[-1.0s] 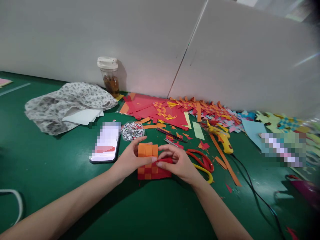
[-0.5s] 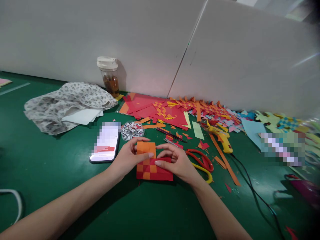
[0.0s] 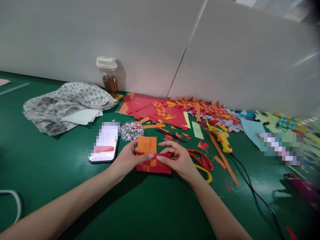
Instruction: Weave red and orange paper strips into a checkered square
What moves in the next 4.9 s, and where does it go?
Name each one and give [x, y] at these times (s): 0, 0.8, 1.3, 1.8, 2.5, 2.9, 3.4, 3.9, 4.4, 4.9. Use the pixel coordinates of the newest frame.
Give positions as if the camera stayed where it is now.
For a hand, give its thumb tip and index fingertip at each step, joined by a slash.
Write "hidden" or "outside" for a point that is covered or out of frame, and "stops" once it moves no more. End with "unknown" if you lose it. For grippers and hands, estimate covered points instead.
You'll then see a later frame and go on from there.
left hand: [155, 155]/[152, 143] [154, 152]/[150, 146] [155, 155]/[151, 147] [156, 156]/[153, 147] [152, 148]/[153, 147] [152, 148]/[155, 147] [152, 150]/[153, 145] [152, 149]/[148, 149] [150, 146]/[149, 144] [152, 152]/[150, 147]
right hand: [158, 157]/[160, 146] [157, 157]/[159, 148] [156, 158]/[157, 149] [156, 159]/[158, 149] [157, 158]/[160, 151] [158, 156]/[161, 150] [159, 154]/[163, 149] [158, 158]/[161, 154] [159, 156]/[162, 153] [160, 155]/[163, 150]

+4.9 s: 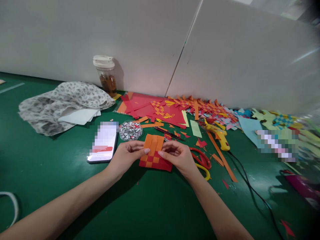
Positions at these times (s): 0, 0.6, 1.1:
red and orange woven paper square: [154, 155] [156, 161] [154, 159]
left hand: [150, 151]/[149, 146] [153, 157]/[153, 153] [153, 155]/[151, 151]

